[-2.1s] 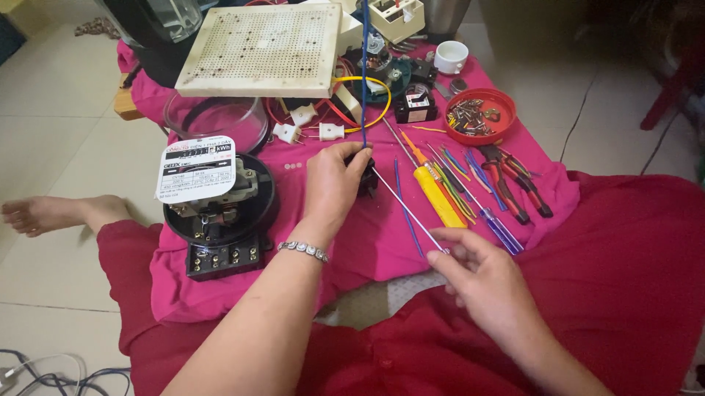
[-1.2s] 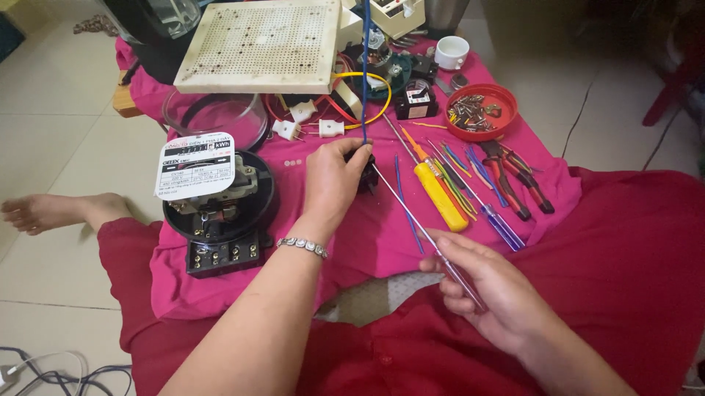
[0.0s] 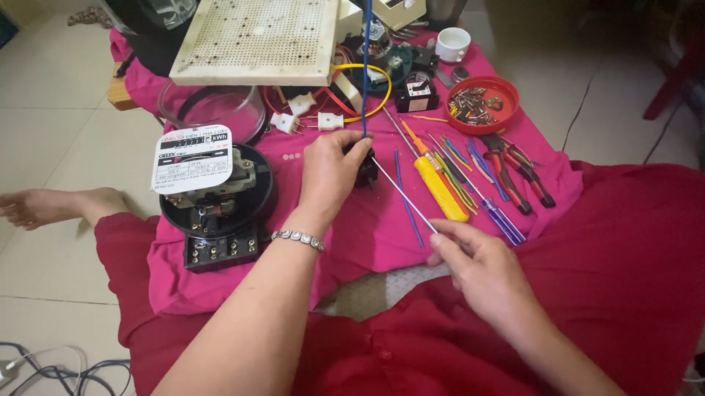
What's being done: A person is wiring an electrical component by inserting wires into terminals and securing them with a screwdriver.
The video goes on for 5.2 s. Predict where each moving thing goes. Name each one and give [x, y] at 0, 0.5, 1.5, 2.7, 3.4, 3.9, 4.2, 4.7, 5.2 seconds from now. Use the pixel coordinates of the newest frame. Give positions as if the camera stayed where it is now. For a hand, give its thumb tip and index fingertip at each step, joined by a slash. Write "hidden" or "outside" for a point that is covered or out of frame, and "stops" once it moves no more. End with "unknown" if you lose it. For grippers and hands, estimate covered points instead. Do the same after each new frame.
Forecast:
long screwdriver with red translucent handle: [431, 228] [428, 231] [434, 227] [431, 230] [426, 221] [429, 228] [440, 217] [429, 202] [416, 195]
left hand: [365, 144]/[362, 138] [366, 143]/[363, 137] [367, 145]/[364, 138] [368, 146]/[365, 139] [370, 146]/[373, 140] [369, 145]/[371, 139] [364, 142]/[364, 137] [343, 184]/[347, 175] [382, 213]/[388, 189]
right hand: [438, 243]/[428, 226] [429, 248]/[421, 225] [444, 241]/[431, 223] [438, 236]/[419, 220] [432, 225]/[411, 227] [432, 225]/[406, 230] [442, 224]/[432, 247] [419, 216]/[427, 209] [408, 210]/[417, 217]

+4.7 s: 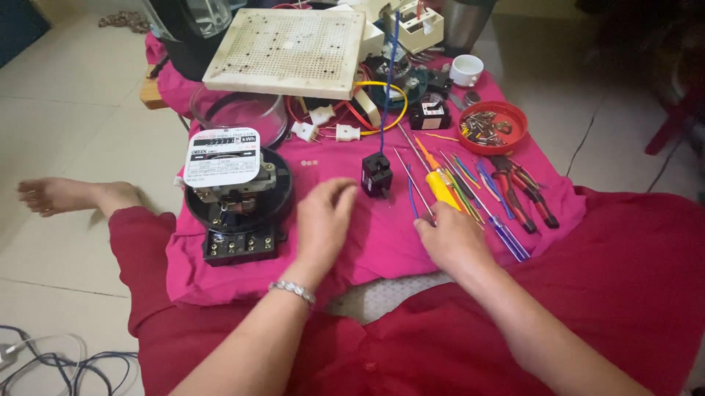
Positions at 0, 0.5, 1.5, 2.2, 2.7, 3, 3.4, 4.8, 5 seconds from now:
blue wire: [412, 198] [408, 216] [406, 198] [318, 103] [335, 93] [362, 97] [373, 90] [343, 84] [360, 99]
left hand: [353, 192]/[356, 184] [387, 221]/[394, 198] [399, 208]/[398, 198] [341, 129]/[338, 121] [348, 129]/[344, 121] [362, 132]/[359, 118] [365, 139]/[364, 132] [365, 144]/[363, 137] [371, 148]/[363, 143]
right hand: [421, 227]/[429, 222] [412, 219]/[421, 226] [431, 196]/[430, 215] [415, 217]/[409, 229] [413, 219]/[405, 229] stops

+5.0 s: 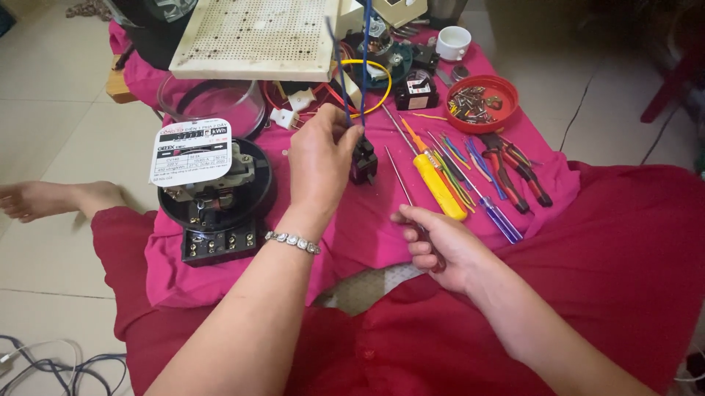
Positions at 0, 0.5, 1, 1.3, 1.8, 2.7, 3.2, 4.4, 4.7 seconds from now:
blue wire: [342, 79] [337, 65] [334, 86] [317, 100] [347, 86] [338, 122] [369, 86] [362, 80] [377, 85]
left hand: [359, 133]/[350, 127] [359, 133]/[347, 130] [358, 148]/[350, 136] [353, 132]/[353, 127] [361, 139]/[362, 133] [351, 150]/[353, 141] [356, 142]/[359, 134] stops

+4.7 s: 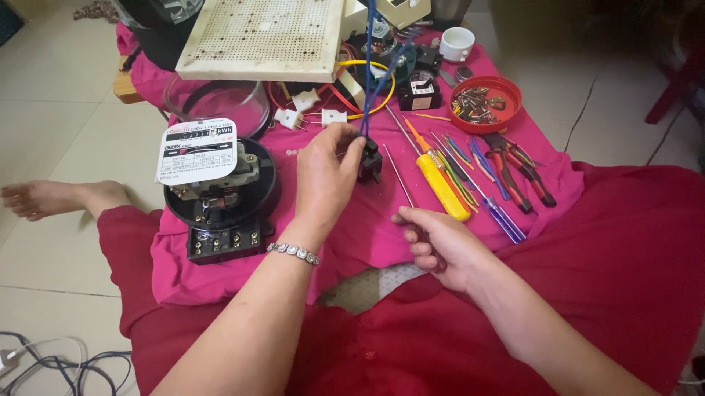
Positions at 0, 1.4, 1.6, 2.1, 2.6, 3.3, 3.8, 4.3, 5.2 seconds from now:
long screwdriver with red translucent handle: [414, 207] [412, 207] [411, 208] [411, 207] [412, 207] [413, 207] [414, 207] [426, 213] [429, 232]
blue wire: [379, 87] [362, 75] [362, 73] [363, 76] [344, 72] [321, 67] [362, 73] [352, 67] [356, 75]
left hand: [363, 144]/[362, 137] [358, 139]/[359, 129] [355, 138]/[359, 129] [352, 139]/[359, 131] [343, 128]/[350, 117] [342, 133]/[348, 124] [351, 141]/[357, 131] [350, 142]/[352, 131] [355, 146]/[357, 141]
right hand: [400, 207]/[396, 219] [401, 209]/[395, 219] [401, 209]/[395, 220] [400, 209]/[394, 220] [400, 208]/[395, 220] [400, 208]/[396, 219] [403, 208]/[397, 219] [424, 234]/[420, 222] [434, 248]/[425, 225]

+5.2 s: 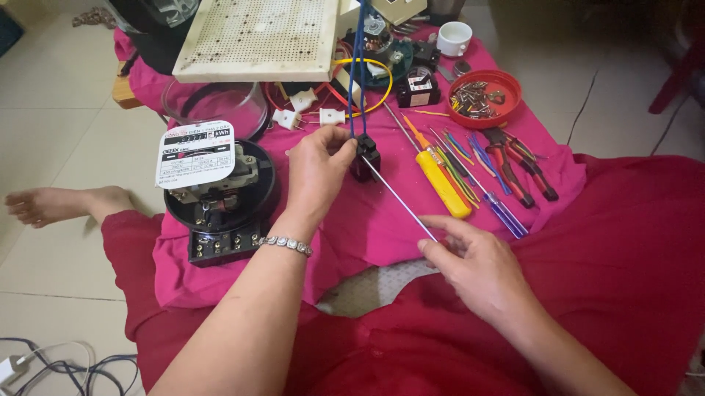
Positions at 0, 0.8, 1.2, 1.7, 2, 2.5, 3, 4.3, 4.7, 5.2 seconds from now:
right hand: [433, 247]/[424, 224] [434, 231]/[415, 222] [431, 241]/[424, 237] [440, 230]/[428, 236] [430, 245]/[430, 234] [431, 242]/[428, 234] [428, 246]/[419, 229] [432, 242]/[421, 224] [445, 232]/[436, 252] [440, 235]/[410, 224]

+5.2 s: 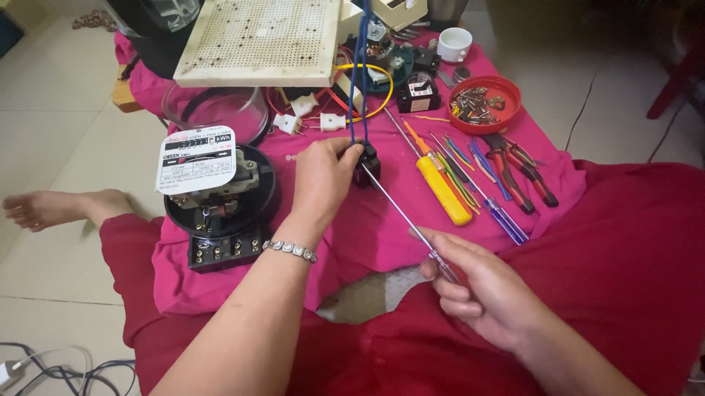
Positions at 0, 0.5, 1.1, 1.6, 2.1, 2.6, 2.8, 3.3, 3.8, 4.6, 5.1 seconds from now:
long screwdriver with red translucent handle: [423, 239] [423, 236] [418, 242] [422, 242] [418, 242] [422, 245] [419, 245] [410, 237] [410, 240] [412, 233] [403, 225]
blue wire: [352, 81] [354, 81] [350, 80] [351, 85] [351, 84] [348, 84] [352, 85] [354, 87] [346, 82] [355, 84] [366, 90]
right hand: [443, 240]/[413, 229] [431, 249]/[421, 232] [422, 256]/[415, 234] [445, 242]/[434, 256] [421, 254]/[409, 227] [436, 243]/[413, 233] [414, 255]/[406, 221] [413, 235]/[387, 241] [415, 238]/[402, 250] [413, 229]/[393, 240] [407, 226]/[399, 257]

